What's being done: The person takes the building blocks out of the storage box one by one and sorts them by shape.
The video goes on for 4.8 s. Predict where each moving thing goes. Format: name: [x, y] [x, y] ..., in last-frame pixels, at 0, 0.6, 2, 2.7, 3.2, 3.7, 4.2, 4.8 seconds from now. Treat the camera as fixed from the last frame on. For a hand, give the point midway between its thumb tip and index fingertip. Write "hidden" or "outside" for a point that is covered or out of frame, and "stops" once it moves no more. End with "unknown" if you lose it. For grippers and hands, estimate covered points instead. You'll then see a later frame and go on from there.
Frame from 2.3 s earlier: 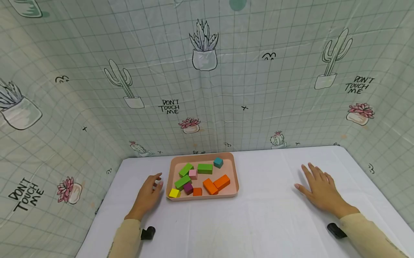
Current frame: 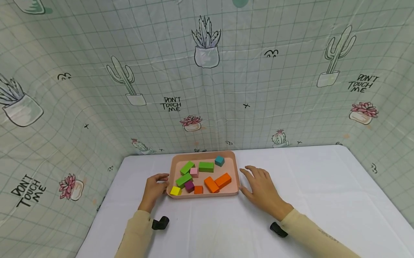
orange rectangular block: [223, 181] [223, 181] [224, 182] [225, 178] [236, 175] [251, 171] [254, 167] [246, 162]
right hand: [241, 177] [228, 178] [224, 181] [226, 178] [237, 174] [252, 170] [254, 165] [246, 161]

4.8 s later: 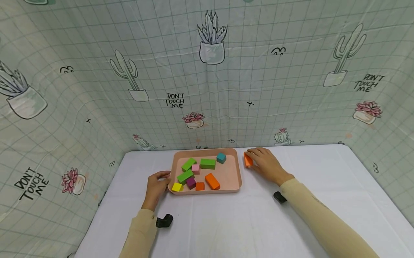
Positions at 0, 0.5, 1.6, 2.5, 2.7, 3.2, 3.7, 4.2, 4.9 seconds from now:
teal cube: [221, 158] [221, 158] [221, 158] [221, 159] [221, 160] [224, 164] [236, 162] [257, 169] [254, 180]
right hand: [248, 159] [246, 159] [229, 157] [223, 159] [224, 159] [225, 164] [238, 162] [257, 169] [255, 180]

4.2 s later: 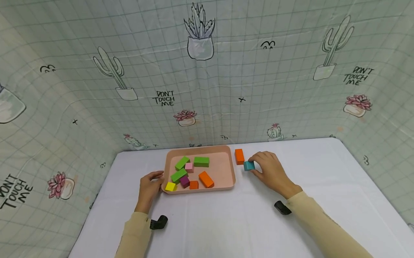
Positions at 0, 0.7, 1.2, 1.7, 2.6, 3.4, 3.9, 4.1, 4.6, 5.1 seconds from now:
teal cube: [249, 166] [247, 177] stops
orange rectangular block: [206, 179] [206, 179] [206, 179] [206, 179] [206, 179] [212, 176] [232, 166] [243, 163] [254, 158] [252, 156]
right hand: [250, 165] [249, 177] [245, 177] [242, 173] [209, 174] [211, 176] [231, 167] [241, 163] [253, 157] [251, 155]

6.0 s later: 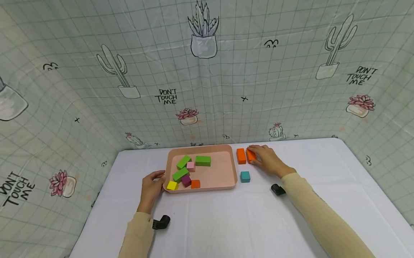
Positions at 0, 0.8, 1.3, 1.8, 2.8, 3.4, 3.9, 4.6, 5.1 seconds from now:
green rectangular block: [203, 161] [203, 161] [203, 161] [203, 161] [204, 164] [211, 167] [223, 161] [257, 162] [263, 161]
right hand: [250, 155] [220, 159] [209, 162] [206, 158] [204, 162] [212, 164] [224, 159] [259, 161] [264, 159]

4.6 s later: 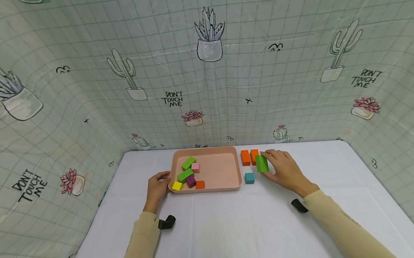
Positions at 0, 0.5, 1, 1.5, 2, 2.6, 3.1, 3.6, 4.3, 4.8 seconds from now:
green rectangular block: [261, 163] [267, 162] [270, 161] [269, 160] [266, 157] stops
right hand: [263, 162] [268, 160] [271, 159] [269, 158] [266, 156] [264, 156] [262, 157] [242, 167] [223, 176] [220, 178]

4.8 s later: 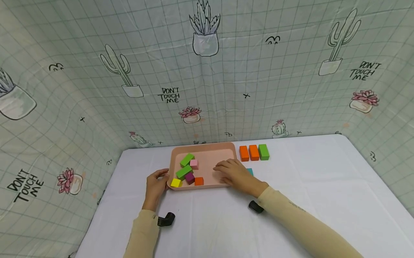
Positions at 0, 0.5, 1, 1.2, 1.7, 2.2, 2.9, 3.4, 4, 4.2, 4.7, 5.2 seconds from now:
orange cube: [199, 181] [199, 181] [199, 181] [199, 181] [201, 181] [211, 178] [251, 163] [263, 169] [261, 173] stops
right hand: [218, 174] [212, 176] [205, 179] [204, 180] [203, 179] [212, 176] [252, 163] [264, 169] [262, 173] stops

